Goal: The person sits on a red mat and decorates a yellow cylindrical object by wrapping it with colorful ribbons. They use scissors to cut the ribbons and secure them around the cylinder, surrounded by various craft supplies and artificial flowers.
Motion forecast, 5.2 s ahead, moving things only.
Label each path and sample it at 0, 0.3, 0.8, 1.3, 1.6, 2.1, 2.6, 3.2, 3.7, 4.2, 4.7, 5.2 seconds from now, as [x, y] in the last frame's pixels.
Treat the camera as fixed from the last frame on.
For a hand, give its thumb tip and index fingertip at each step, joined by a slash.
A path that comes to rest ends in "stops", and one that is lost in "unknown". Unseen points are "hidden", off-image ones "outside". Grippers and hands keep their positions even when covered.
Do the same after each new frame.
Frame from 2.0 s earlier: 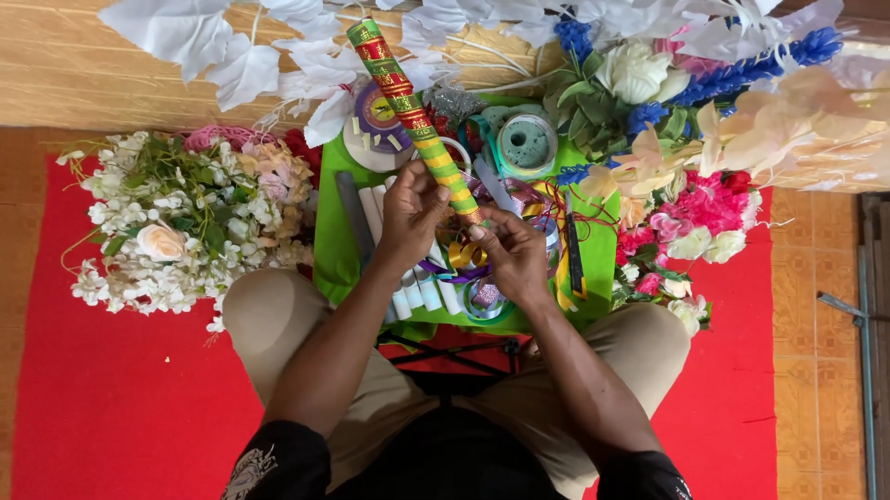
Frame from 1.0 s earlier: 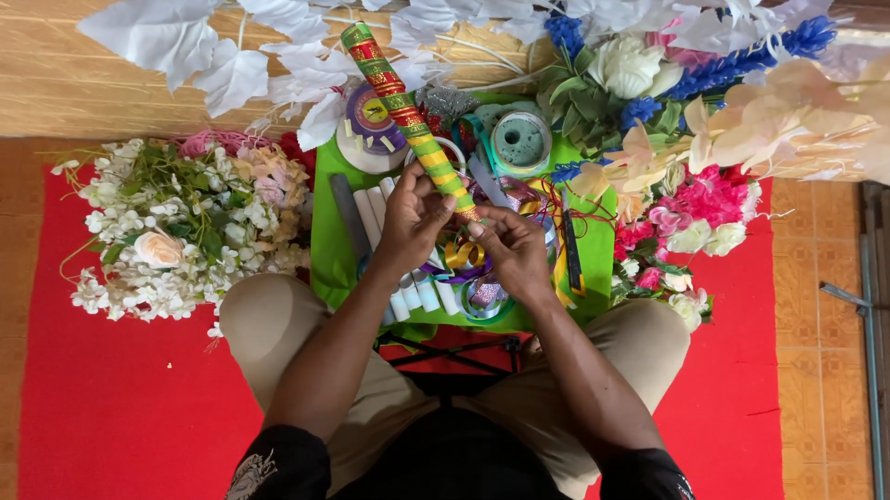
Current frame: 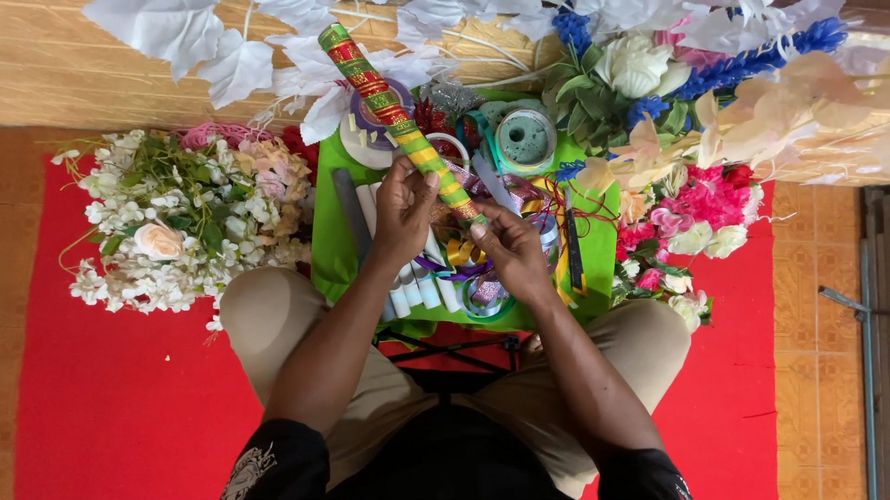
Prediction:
ribbon-wrapped yellow and red tube: [405, 128] [394, 126] [374, 130] [377, 138] [398, 147] [408, 151] [404, 143] [407, 143] [375, 148] [369, 148] [383, 147] [373, 150]
green ribbon strip: [478, 221] [469, 219] [472, 217] [453, 220] [459, 217] [470, 212] [480, 207] [480, 204] [474, 212] [477, 218] [499, 195] [455, 229]
left hand: [429, 177]/[431, 168] [422, 174]/[423, 163] [407, 174]/[406, 161] [406, 170]/[410, 159] [425, 180]/[427, 165] [435, 184]/[441, 172] [431, 183]/[430, 170] [433, 182]/[437, 170] [407, 176]/[405, 154] [411, 175]/[396, 146] [423, 180]/[419, 161] [407, 172]/[406, 161]
right hand: [476, 227]/[473, 207] [477, 223]/[470, 203] [476, 239]/[485, 233] [466, 237]/[472, 221] [476, 232]/[489, 184] [486, 214]/[478, 206] [517, 203]/[511, 200] [521, 200]/[512, 198] [478, 224]/[493, 190] [489, 226]/[483, 216] [520, 210]/[511, 186] [454, 260]/[448, 259]

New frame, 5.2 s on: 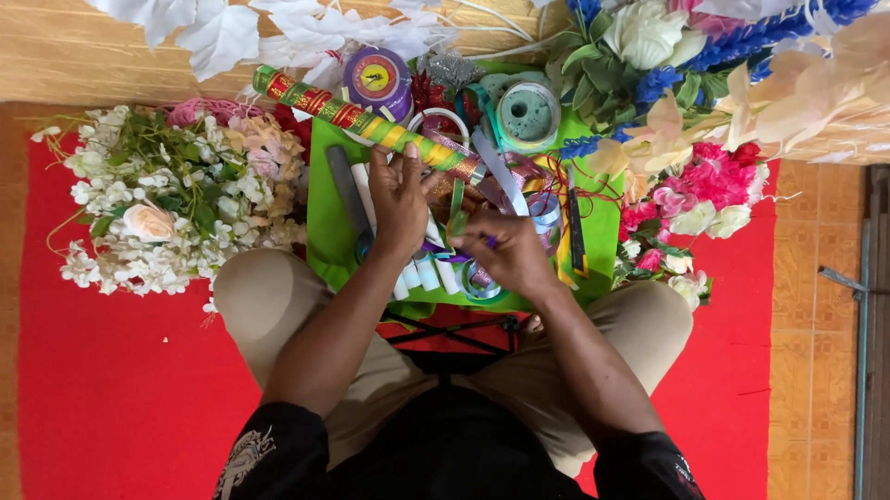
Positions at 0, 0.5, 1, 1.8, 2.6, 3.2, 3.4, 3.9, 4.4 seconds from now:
ribbon-wrapped yellow and red tube: [370, 125] [380, 120] [399, 120] [391, 130] [383, 131] [383, 129] [387, 128] [390, 128] [398, 123]
green ribbon strip: [456, 208] [499, 189] [500, 192] [487, 200] [484, 183] [489, 186] [491, 189] [491, 192] [487, 199]
left hand: [407, 148]/[405, 137] [417, 158]/[414, 145] [427, 158]/[433, 134] [421, 162]/[413, 127] [407, 159]/[406, 131] [419, 162]/[400, 126] [422, 162]/[402, 127] [427, 165]/[415, 130] [428, 162]/[429, 133]
right hand: [456, 241]/[449, 239] [504, 192]/[503, 208] [532, 170]/[530, 191] [480, 220]/[472, 245] [476, 211]/[482, 203] [490, 207]/[487, 206] [505, 195]/[504, 196] [504, 192]/[506, 196] [501, 193]/[505, 189]

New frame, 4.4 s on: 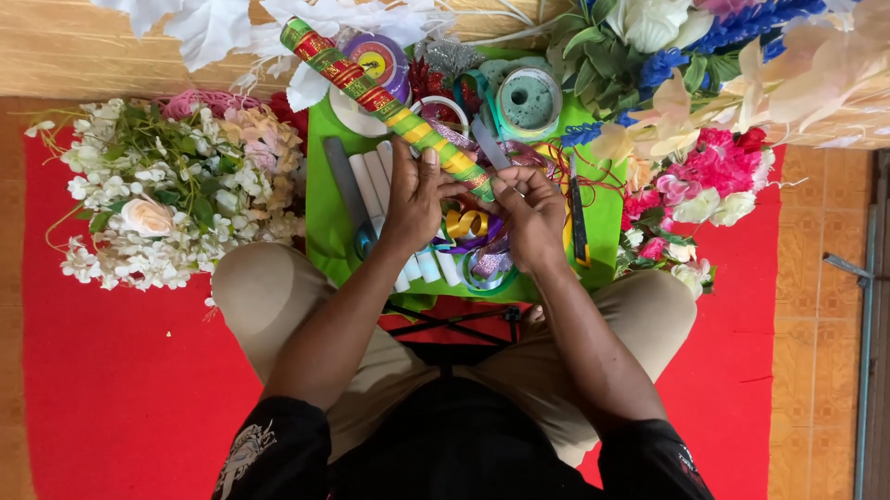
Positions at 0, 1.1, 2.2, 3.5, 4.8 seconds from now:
ribbon-wrapped yellow and red tube: [392, 112] [406, 86] [409, 77] [390, 100] [459, 97]
left hand: [424, 152]/[424, 123] [434, 156]/[455, 137] [428, 155]/[439, 132] [443, 169]/[440, 148] [480, 211]/[474, 171]
right hand: [499, 182]/[503, 178] [484, 193]/[483, 187] [486, 192]/[485, 181] [480, 189]/[480, 181] [495, 172]/[493, 173]

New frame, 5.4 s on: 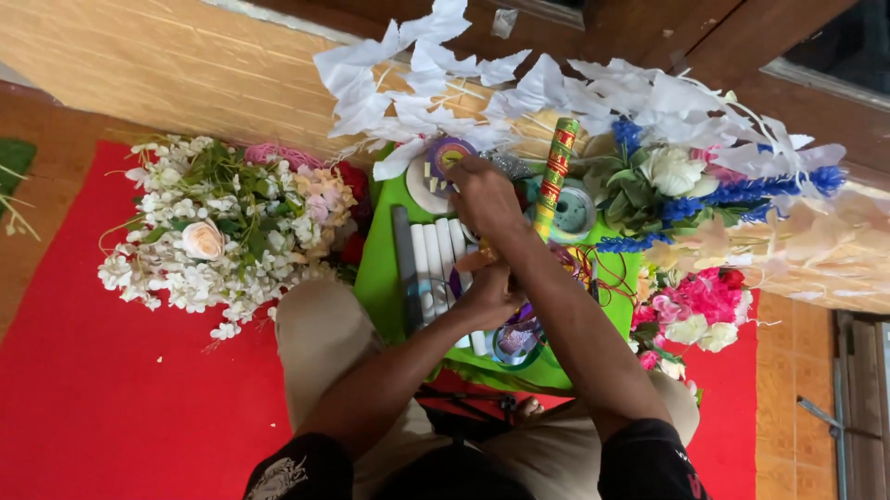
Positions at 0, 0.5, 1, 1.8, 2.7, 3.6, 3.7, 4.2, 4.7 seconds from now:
ribbon-wrapped yellow and red tube: [548, 201] [551, 204] [551, 202] [526, 202] stops
left hand: [520, 293]/[519, 292] [523, 291]/[516, 299] [519, 296]/[527, 283] [534, 287]/[528, 266] [531, 278]/[527, 253] stops
right hand: [453, 194]/[448, 175] [451, 189]/[446, 185] [452, 185]/[451, 184] [571, 280]/[569, 277] [542, 291]/[537, 290] [542, 292]/[543, 282] [542, 296]/[542, 283] [540, 293]/[543, 280] [543, 292]/[545, 272]

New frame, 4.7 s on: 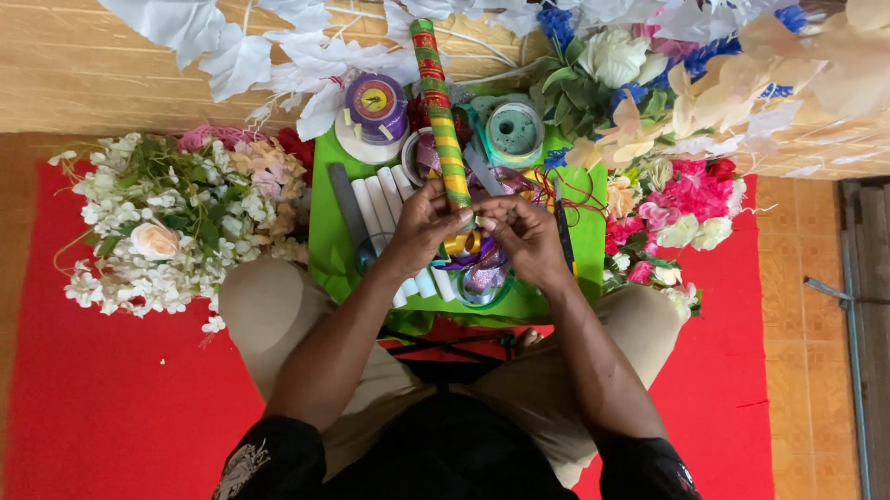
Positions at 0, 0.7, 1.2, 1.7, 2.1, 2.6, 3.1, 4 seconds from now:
right hand: [483, 221]/[481, 199] [479, 228]/[476, 198] [478, 226]/[476, 208] stops

